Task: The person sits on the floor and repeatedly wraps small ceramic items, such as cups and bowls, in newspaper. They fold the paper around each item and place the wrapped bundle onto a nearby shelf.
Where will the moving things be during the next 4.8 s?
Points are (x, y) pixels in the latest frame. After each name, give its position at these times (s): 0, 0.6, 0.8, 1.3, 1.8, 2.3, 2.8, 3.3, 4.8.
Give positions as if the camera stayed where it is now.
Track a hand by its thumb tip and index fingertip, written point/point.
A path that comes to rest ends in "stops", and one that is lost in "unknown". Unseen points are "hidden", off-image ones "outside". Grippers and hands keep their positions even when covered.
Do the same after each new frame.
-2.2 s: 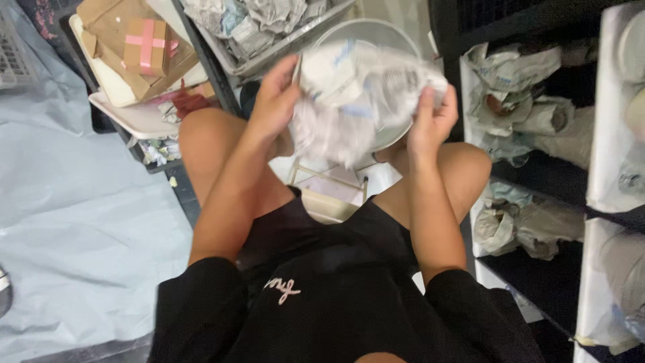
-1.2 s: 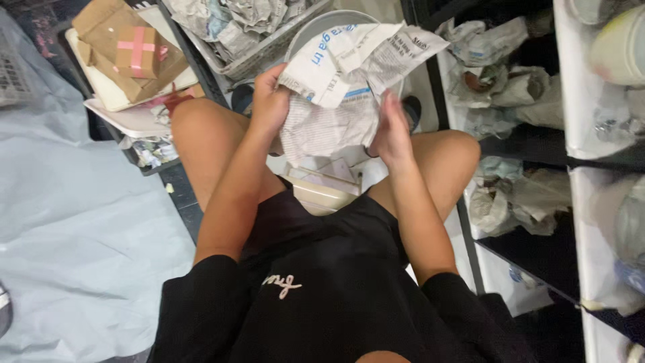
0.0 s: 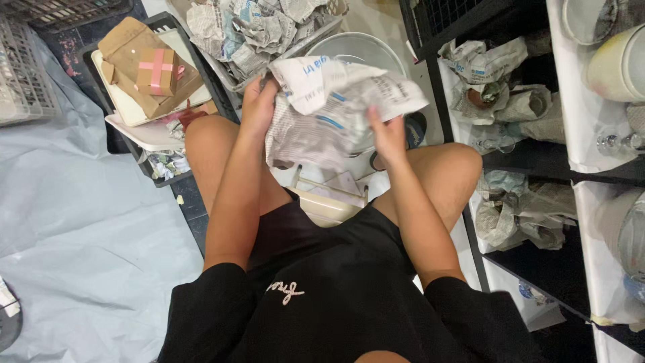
newspaper sheet with blue headlines: (335, 109) (338, 112) (340, 111) (348, 104) (376, 98) (359, 115) (359, 141) (356, 122) (357, 178)
left hand: (279, 78)/(287, 73) (284, 75)/(286, 77) (285, 73)/(288, 74) (290, 82)/(293, 79) (305, 97)/(304, 97) (301, 100)/(303, 83) (297, 115)/(299, 113) (278, 103)/(287, 98) (360, 148)/(357, 141)
right hand: (373, 109)/(376, 101) (407, 98)/(404, 109) (406, 108)/(401, 111) (413, 112)/(408, 118) (432, 99)/(425, 103) (417, 115)/(417, 111) (439, 131)/(432, 133) (402, 137)/(430, 102) (394, 143)/(391, 141)

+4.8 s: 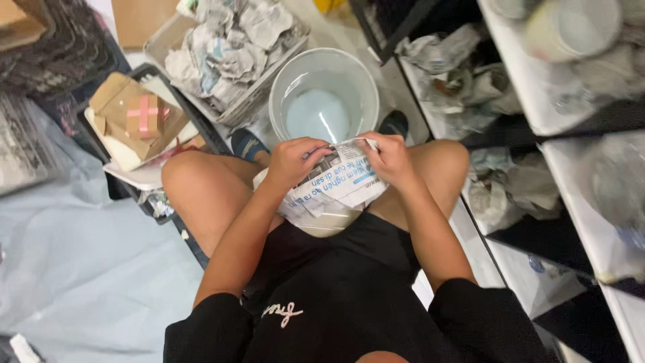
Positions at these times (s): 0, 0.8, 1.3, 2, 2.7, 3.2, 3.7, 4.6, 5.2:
newspaper sheet with blue headlines: (333, 182) (374, 144) (331, 170) (339, 156) (260, 176) (289, 165) (312, 138) (326, 168) (323, 117)
left hand: (329, 152)/(326, 146) (297, 133)/(295, 126) (338, 144)/(331, 139) (286, 150)/(284, 145) (250, 142)/(243, 133) (263, 143)/(262, 139) (251, 156)/(249, 153) (308, 154)/(306, 149) (283, 116)/(284, 113)
right hand: (362, 143)/(359, 141) (444, 100)/(436, 96) (363, 129)/(355, 124) (398, 97)/(395, 94) (271, 125)/(260, 121) (304, 95)/(294, 94) (352, 66)/(340, 64) (353, 122)/(349, 113) (358, 119)/(369, 95)

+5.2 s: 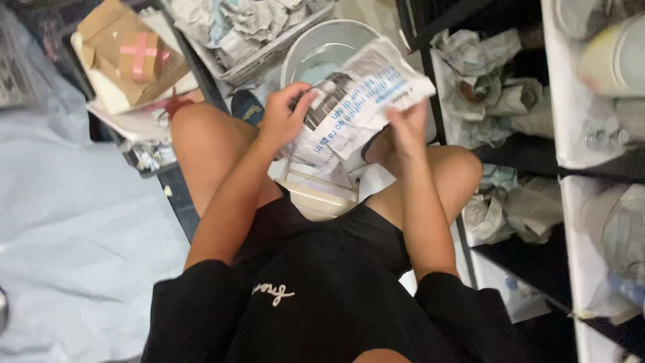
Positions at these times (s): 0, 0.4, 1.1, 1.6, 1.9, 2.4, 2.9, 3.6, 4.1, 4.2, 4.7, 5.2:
newspaper sheet with blue headlines: (355, 103) (349, 91) (331, 88) (340, 101) (334, 138) (329, 128) (326, 107) (332, 105) (317, 128) (315, 135) (322, 137) (333, 127)
left hand: (314, 94)/(315, 91) (311, 94)/(311, 94) (311, 100)/(313, 93) (306, 103)/(296, 104) (298, 106)/(301, 109) (290, 94)/(292, 98) (291, 92)/(296, 88) (309, 102)/(308, 100) (306, 125)/(306, 117) (305, 122)/(305, 115) (293, 117)/(295, 114) (313, 116)/(309, 109)
right hand: (390, 111)/(405, 87) (366, 102)/(362, 99) (355, 110)/(354, 100) (360, 107)/(361, 98) (368, 111)/(364, 110) (351, 119)/(351, 111) (345, 109)/(351, 94) (358, 95)/(358, 91) (333, 114)/(330, 110) (334, 113)/(331, 107) (342, 94)/(335, 92) (400, 128)/(392, 122)

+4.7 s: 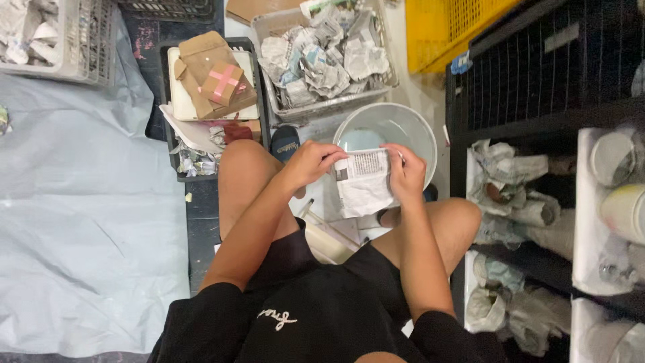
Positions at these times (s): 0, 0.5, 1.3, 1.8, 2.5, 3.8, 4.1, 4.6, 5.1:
newspaper sheet with blue headlines: (364, 182) (375, 175) (380, 181) (376, 177) (371, 168) (380, 167) (376, 173) (378, 179) (381, 177)
left hand: (343, 158)/(344, 156) (361, 161)/(357, 155) (372, 168)/(369, 162) (367, 154)/(368, 155) (363, 163)/(363, 155) (352, 166)/(377, 153) (374, 167)/(379, 161) (371, 168)/(371, 163) (370, 163)/(380, 153)
right hand: (391, 150)/(386, 147) (450, 195)/(445, 188) (429, 354)/outside (395, 176)/(411, 154) (385, 173)/(384, 168) (393, 166)/(394, 160) (381, 171)/(382, 162) (407, 167)/(403, 167) (409, 162)/(405, 169)

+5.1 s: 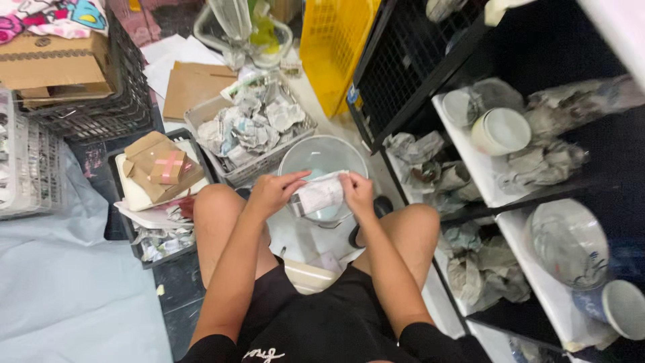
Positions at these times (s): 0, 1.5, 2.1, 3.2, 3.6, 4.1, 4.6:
newspaper sheet with blue headlines: (321, 194) (320, 207) (326, 185) (315, 189) stops
left hand: (302, 182)/(307, 171) (302, 198)/(304, 185) (312, 194)/(311, 184) (293, 187)/(303, 188) (301, 183)/(306, 172) (309, 186)/(309, 182) (310, 187)/(311, 188)
right hand: (342, 176)/(342, 183) (338, 189)/(338, 187) (327, 190)/(325, 184) (337, 190)/(332, 177) (326, 184)/(322, 178) (321, 190)/(320, 185) (322, 189)/(321, 186)

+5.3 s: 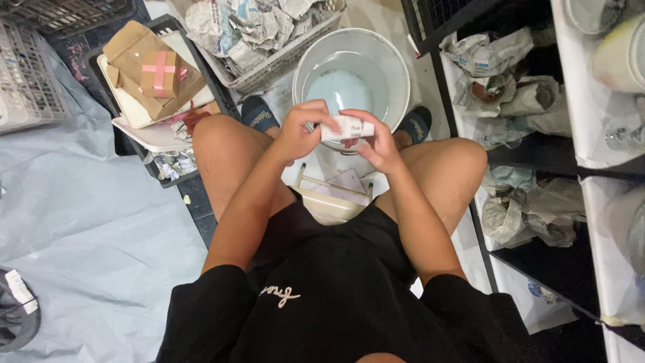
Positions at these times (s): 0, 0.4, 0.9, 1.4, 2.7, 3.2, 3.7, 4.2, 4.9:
newspaper sheet with blue headlines: (346, 127) (343, 123) (331, 107) outside hidden hidden hidden hidden hidden
newspaper-wrapped ceramic item: hidden hidden hidden hidden outside outside outside outside (354, 167)
left hand: (322, 128)/(338, 127) (323, 128)/(336, 106) (319, 102)/(321, 88) (283, 79)/(271, 57) (386, 155)/(401, 138) (386, 149)/(403, 130) (393, 143)/(406, 126) (394, 146)/(409, 130) (358, 142)/(386, 136)
right hand: (355, 140)/(347, 118) (351, 126)/(349, 114) (354, 101)/(350, 94) (299, 40)/outside outside outside outside outside (364, 224)/(359, 228)

